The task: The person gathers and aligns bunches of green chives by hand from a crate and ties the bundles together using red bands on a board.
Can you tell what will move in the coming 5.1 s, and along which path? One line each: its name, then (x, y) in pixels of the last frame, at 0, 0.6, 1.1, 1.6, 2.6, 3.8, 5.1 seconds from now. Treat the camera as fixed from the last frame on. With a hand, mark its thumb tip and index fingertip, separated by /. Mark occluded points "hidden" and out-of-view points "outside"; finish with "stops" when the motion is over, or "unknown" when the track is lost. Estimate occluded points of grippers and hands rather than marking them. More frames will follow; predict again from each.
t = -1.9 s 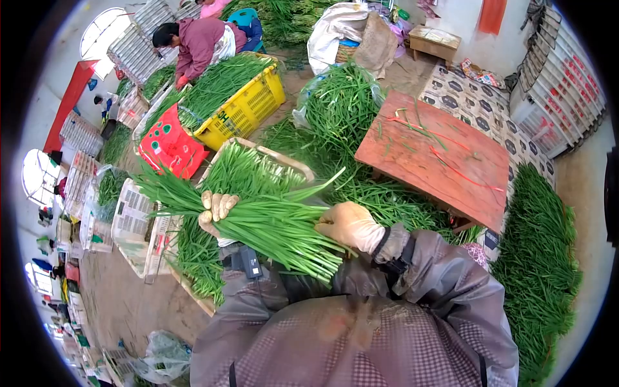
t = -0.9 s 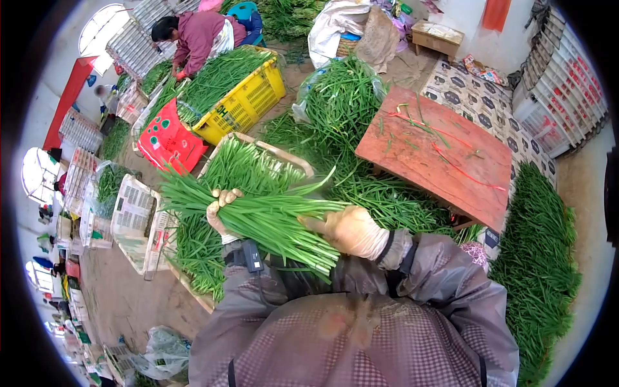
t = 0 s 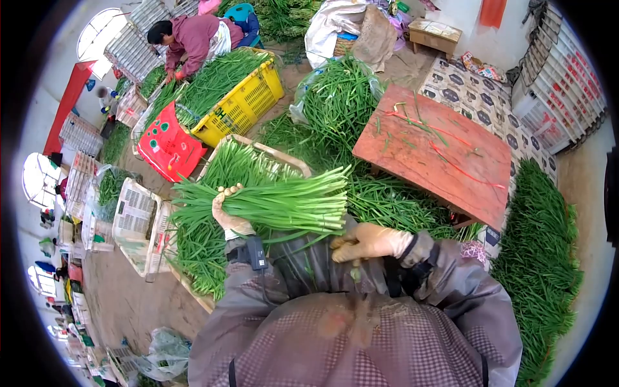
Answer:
bunch of green chives: (263, 205) (265, 201) (267, 198) (267, 198) (274, 198) (252, 221) (296, 204)
left hand: (222, 195)/(222, 191) (226, 195)/(227, 194) (227, 197)/(228, 196) (228, 197)/(229, 197) (232, 199)/(233, 200) (202, 211)/(201, 205) (271, 166)/(286, 150)
right hand: (335, 258)/(338, 254) (379, 210)/(378, 220) (312, 206)/(308, 209) (384, 187)/(373, 182) (360, 182)/(359, 190) (384, 220)/(382, 207) (312, 240)/(303, 201)

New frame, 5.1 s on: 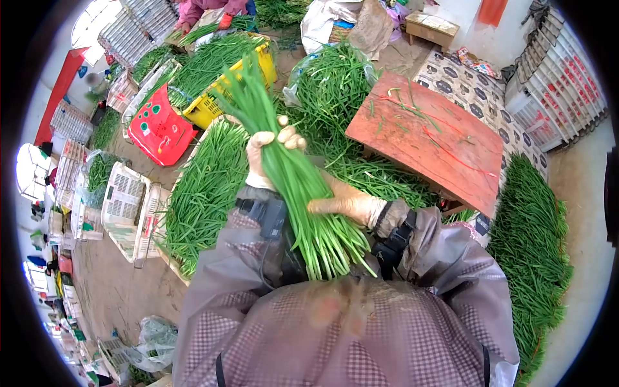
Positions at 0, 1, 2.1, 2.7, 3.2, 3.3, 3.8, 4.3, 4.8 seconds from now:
bunch of green chives: (292, 174) (376, 153) (399, 142) (393, 136) (393, 136) (395, 135) stops
left hand: (268, 136)/(284, 121) (346, 241)/(351, 193) (380, 185)/(395, 187) (376, 180)/(395, 178) (375, 179)/(397, 179) (377, 178)/(400, 179) (383, 181)/(396, 186) (387, 190)/(393, 190) (386, 191)/(400, 187)
right hand: (309, 208)/(299, 173) (378, 144)/(360, 141) (395, 177)/(395, 167) (385, 184)/(390, 177) (392, 174)/(392, 175) (399, 169)/(396, 172) (421, 194)/(428, 200) (394, 191)/(399, 202) (459, 152)/(451, 157)

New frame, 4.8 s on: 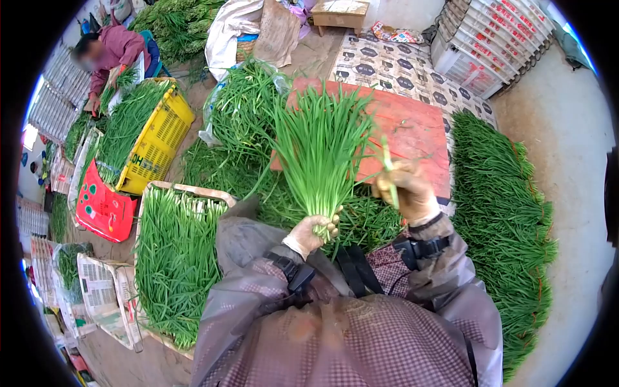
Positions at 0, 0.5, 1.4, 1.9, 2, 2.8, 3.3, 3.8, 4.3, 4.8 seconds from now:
bunch of green chives: (322, 160) (305, 145) (257, 161) (227, 169) (217, 167) (207, 179) (221, 165) (224, 172) (217, 169) (222, 171)
left hand: (326, 221)/(340, 209) (313, 216)/(333, 193) (295, 223)/(310, 207) (265, 225)/(272, 205) (256, 228)/(266, 207) (244, 229)/(255, 201) (244, 239)/(263, 213) (247, 233)/(259, 227) (244, 233)/(259, 214) (248, 234)/(260, 232)
right hand: (391, 176)/(383, 183) (346, 238)/(351, 228) (323, 196)/(310, 197) (347, 201)/(331, 196) (330, 228)/(328, 220) (337, 170)/(336, 178) (268, 186)/(264, 187) (260, 218)/(263, 215) (336, 184)/(331, 190) (274, 231)/(273, 221)

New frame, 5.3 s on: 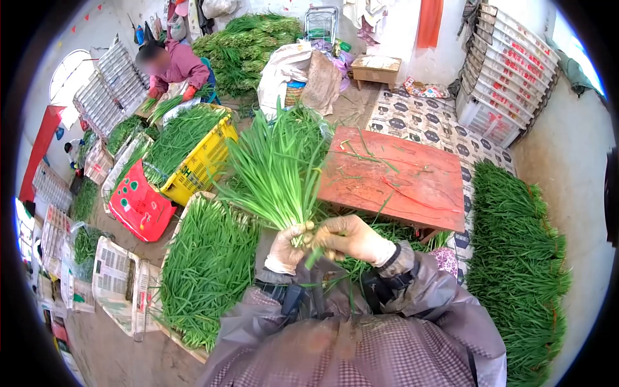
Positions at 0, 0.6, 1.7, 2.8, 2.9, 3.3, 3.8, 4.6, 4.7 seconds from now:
bunch of green chives: (280, 179) (283, 175) (372, 163) (410, 151) (418, 150) (448, 149) (437, 150) (383, 155) (382, 155)
left hand: (299, 226)/(307, 223) (297, 240)/(310, 226) (324, 197)/(321, 180) (329, 184)/(331, 176) (318, 187)/(321, 179) (317, 222)/(312, 214) (376, 213)/(372, 210) (378, 228)/(367, 190) (376, 224)/(368, 193)
right hand: (319, 242)/(317, 247) (333, 174)/(329, 175) (347, 166)/(339, 160) (406, 151)/(396, 142) (420, 146)/(411, 140) (457, 141)/(448, 131) (433, 146)/(424, 137) (361, 192)/(359, 177) (361, 192)/(359, 178)

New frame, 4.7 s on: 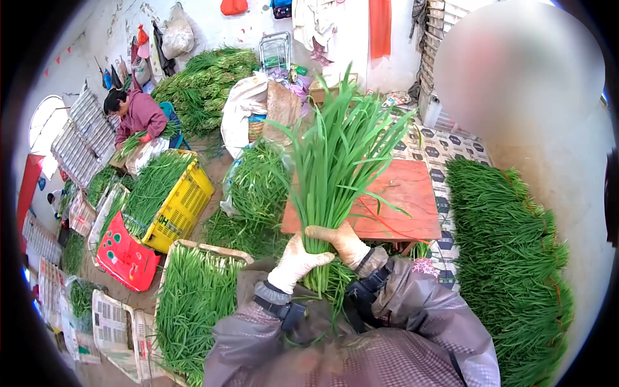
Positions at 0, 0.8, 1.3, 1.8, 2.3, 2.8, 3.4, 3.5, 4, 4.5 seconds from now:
bunch of green chives: (329, 189) (339, 185) (363, 180) (418, 169) (429, 180) (452, 186) (439, 181) (425, 183) (386, 190) (380, 192)
thin red band: (381, 220) (381, 220) (381, 220) (381, 220) (381, 220) (381, 220) (390, 193) (388, 195) (373, 202) (360, 209)
left hand: (334, 257)/(323, 227) (330, 235)/(313, 205) (285, 208)/(292, 204) (287, 227)/(290, 230) (331, 245)/(336, 232) (319, 220)/(303, 201) (397, 231)/(387, 208) (395, 231)/(386, 208) (358, 222)/(359, 202) (338, 230)/(336, 211)
right hand: (311, 231)/(309, 216) (325, 206)/(320, 196) (347, 191)/(342, 187) (414, 160)/(408, 161) (426, 172)/(421, 172) (452, 177)/(446, 173) (437, 172)/(431, 174) (423, 174)/(417, 176) (378, 188)/(383, 185) (393, 177)/(399, 177)

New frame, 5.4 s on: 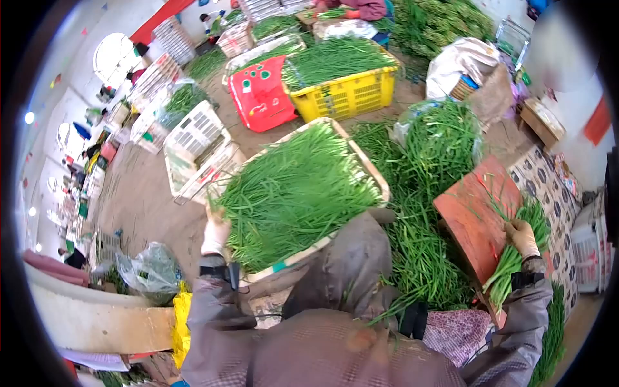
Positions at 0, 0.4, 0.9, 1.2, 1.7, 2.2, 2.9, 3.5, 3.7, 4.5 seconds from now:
bunch of green chives: hidden hidden (297, 162) (303, 155) (301, 147) (294, 147) (276, 173) (325, 173) (324, 172) (291, 154)
left hand: (227, 220)/(222, 209) (236, 206)/(234, 195) (303, 155)/(290, 138) (302, 153)/(295, 143) (301, 148)/(295, 139) (297, 159)/(294, 147) (266, 144)/(268, 135) (327, 158)/(327, 141) (329, 158)/(327, 145) (281, 161)/(284, 136)
right hand: (507, 223)/(506, 232) (397, 212)/(401, 208) (392, 219)/(396, 217) (393, 221)/(397, 220) (381, 193)/(384, 193) (291, 134)/(312, 115) (270, 183)/(267, 171) (337, 151)/(339, 151) (339, 154)/(344, 154) (287, 142)/(295, 128)

